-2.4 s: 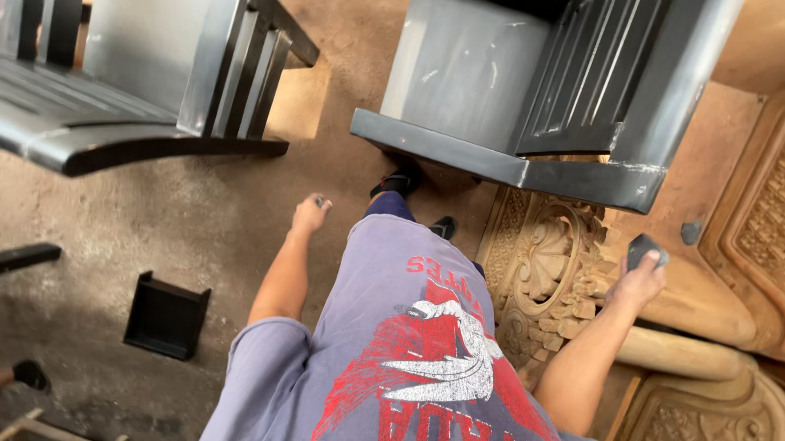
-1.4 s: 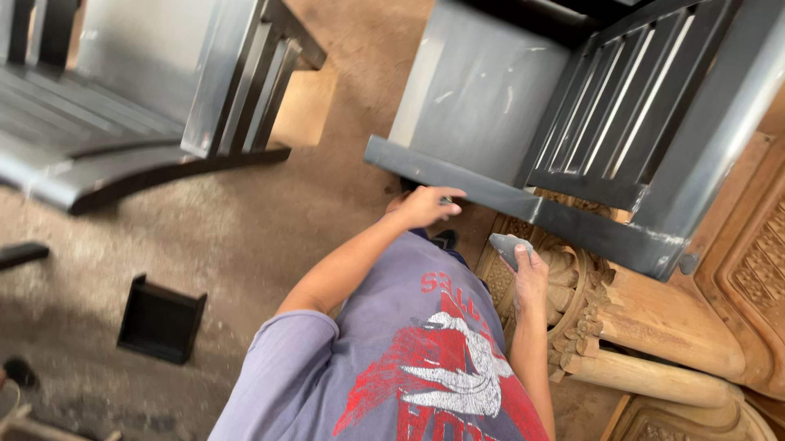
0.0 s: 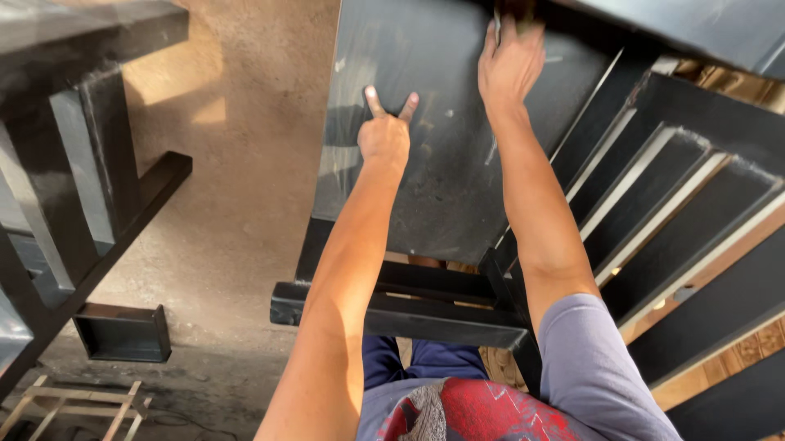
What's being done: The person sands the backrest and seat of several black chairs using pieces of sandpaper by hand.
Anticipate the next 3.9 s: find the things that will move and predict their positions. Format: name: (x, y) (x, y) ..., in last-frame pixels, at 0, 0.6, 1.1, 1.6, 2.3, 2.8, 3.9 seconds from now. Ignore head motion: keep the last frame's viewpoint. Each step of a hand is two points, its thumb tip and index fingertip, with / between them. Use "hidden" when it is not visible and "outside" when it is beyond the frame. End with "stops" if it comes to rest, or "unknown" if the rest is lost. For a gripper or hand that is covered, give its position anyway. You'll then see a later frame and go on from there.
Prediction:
right hand: (493, 26)/(506, 21) (509, 8)/(520, 22) (520, 17)/(523, 24) (518, 26)/(520, 27) (512, 17)/(519, 4) (519, 17)/(518, 24) (522, 22)/(524, 34)

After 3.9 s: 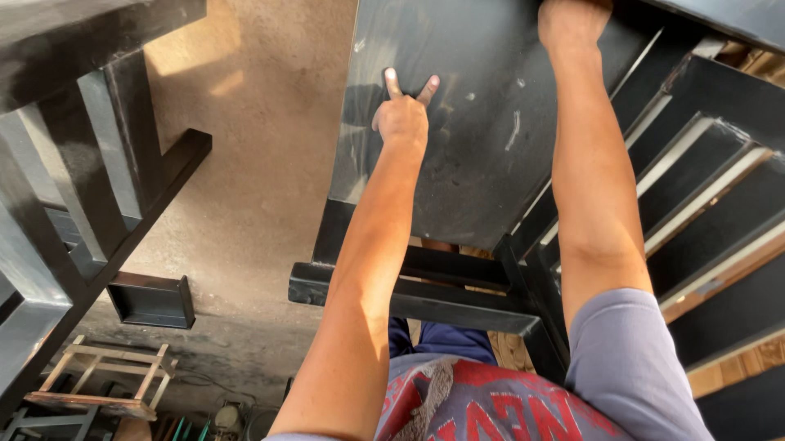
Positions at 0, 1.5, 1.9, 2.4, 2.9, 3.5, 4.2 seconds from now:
grey and yellow sandpaper pieces: hidden (472, 112) (465, 134) (519, 146) (520, 131) stops
left hand: (410, 128)/(435, 78) (390, 152)/(414, 113) (390, 142)/(415, 102) (388, 155)/(412, 115) (388, 156)/(413, 119) (387, 156)/(412, 113) (382, 157)/(411, 109)
right hand: (556, 0)/(557, 13) (474, 129)/(485, 93) (473, 146)/(479, 108) (509, 166)/(521, 133) (512, 166)/(525, 129) (513, 159)/(524, 124) (513, 156)/(525, 118)

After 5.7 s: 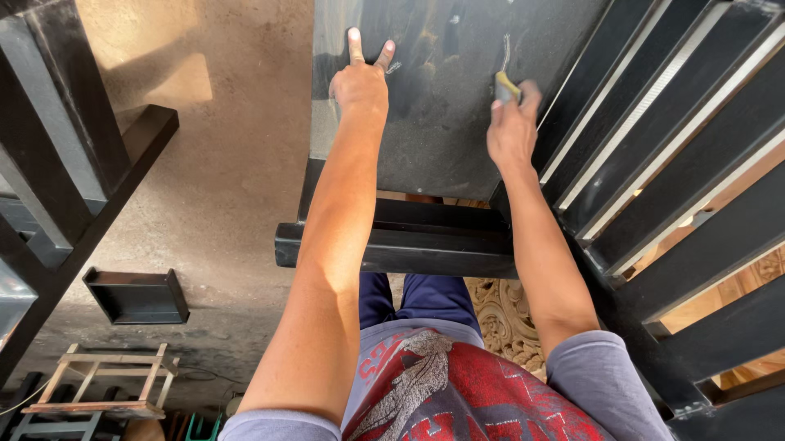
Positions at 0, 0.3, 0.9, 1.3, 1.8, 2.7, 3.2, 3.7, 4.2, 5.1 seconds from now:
grey and yellow sandpaper pieces: (507, 87) (518, 49) (501, 68) (503, 56) (512, 49) (476, 88) (405, 50) (304, 203) (382, 224) (516, 261)
small dark folded sandpaper: hidden hidden hidden hidden hidden hidden hidden (276, 244) (288, 244) (282, 226)
left hand: (361, 101)/(388, 38) (361, 101)/(388, 39) (365, 94)/(388, 38) (360, 100)/(387, 42) (364, 97)/(389, 48) (363, 88)/(386, 39) (333, 104)/(326, 51) (307, 251)/(265, 217) (309, 253)/(276, 230) (294, 235)/(278, 233)
right hand: (497, 109)/(502, 82) (512, 73)/(515, 39) (500, 87)/(504, 50) (501, 76)/(503, 39) (504, 83)/(505, 43) (470, 106)/(468, 74) (401, 80)/(394, 70) (297, 226)/(283, 209) (283, 199)/(305, 186) (499, 265)/(500, 255)

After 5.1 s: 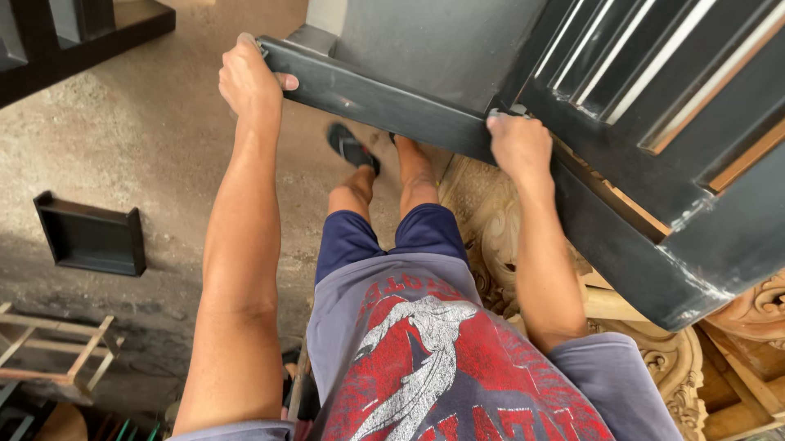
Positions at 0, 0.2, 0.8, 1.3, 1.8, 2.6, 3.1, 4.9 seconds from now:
grey and yellow sandpaper pieces: (505, 114) (441, 98) (462, 280) (468, 300) (455, 302) (447, 136) hidden (490, 167)
small dark folded sandpaper: (261, 49) (264, 55) (249, 202) (241, 279) (281, 280) (273, 204) (267, 146) hidden
left hand: (272, 66)/(255, 56) (264, 68)/(266, 67) (272, 301)/(259, 290) (253, 278)/(238, 263) (287, 284)/(283, 267) (289, 195)/(284, 170) (294, 125)/(298, 132) (303, 130)/(310, 122)
right hand: (487, 114)/(489, 115) (430, 105)/(435, 112) (462, 273)/(465, 275) (470, 296)/(472, 291) (447, 301)/(452, 296) (440, 141)/(447, 134) (408, 140)/(406, 131) (473, 182)/(476, 176)

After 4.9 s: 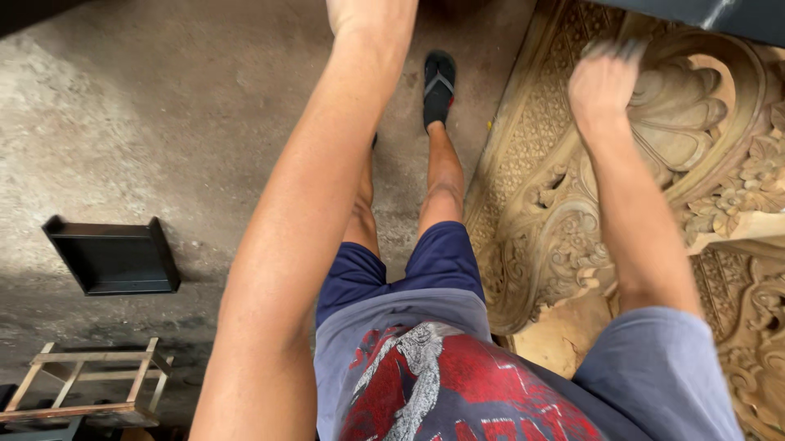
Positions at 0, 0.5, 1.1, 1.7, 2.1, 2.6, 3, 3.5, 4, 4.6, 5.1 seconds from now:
grey and yellow sandpaper pieces: (617, 51) (428, 40) (569, 274) (626, 128) (473, 189) (287, 265) (142, 324) (170, 407) (362, 435) outside outside
small dark folded sandpaper: hidden outside hidden hidden hidden (319, 373) (375, 371) hidden hidden outside hidden
left hand: (371, 30)/(379, 15) outside (284, 234)/(261, 214) (302, 306)/(259, 280) (290, 313)/(273, 304) (311, 375)/(311, 368) (361, 375)/(370, 364) (420, 320)/(431, 304) (391, 440)/(395, 418) outside outside
right hand: (591, 79)/(591, 72) (439, 69)/(446, 33) (562, 256)/(570, 243) (621, 119)/(610, 110) (469, 209)/(482, 194) (280, 282)/(306, 257) (135, 349)/(154, 315) (197, 426)/(193, 402) outside/(357, 432) outside outside

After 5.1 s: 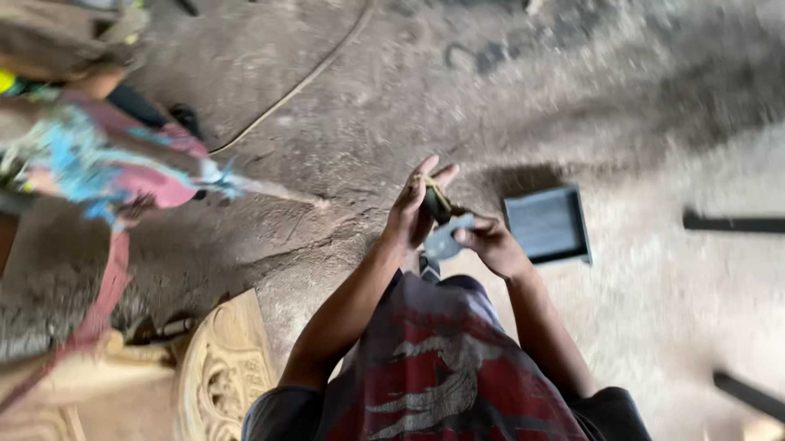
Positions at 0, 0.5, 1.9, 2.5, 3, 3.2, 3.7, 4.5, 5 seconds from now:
grey and yellow sandpaper pieces: (446, 230) (496, 264) outside outside outside outside outside outside outside
left hand: (414, 187)/(433, 162) (492, 230)/(501, 209) outside outside outside outside outside outside outside
right hand: (456, 235)/(447, 231) (504, 275)/(502, 267) outside outside outside outside outside outside outside

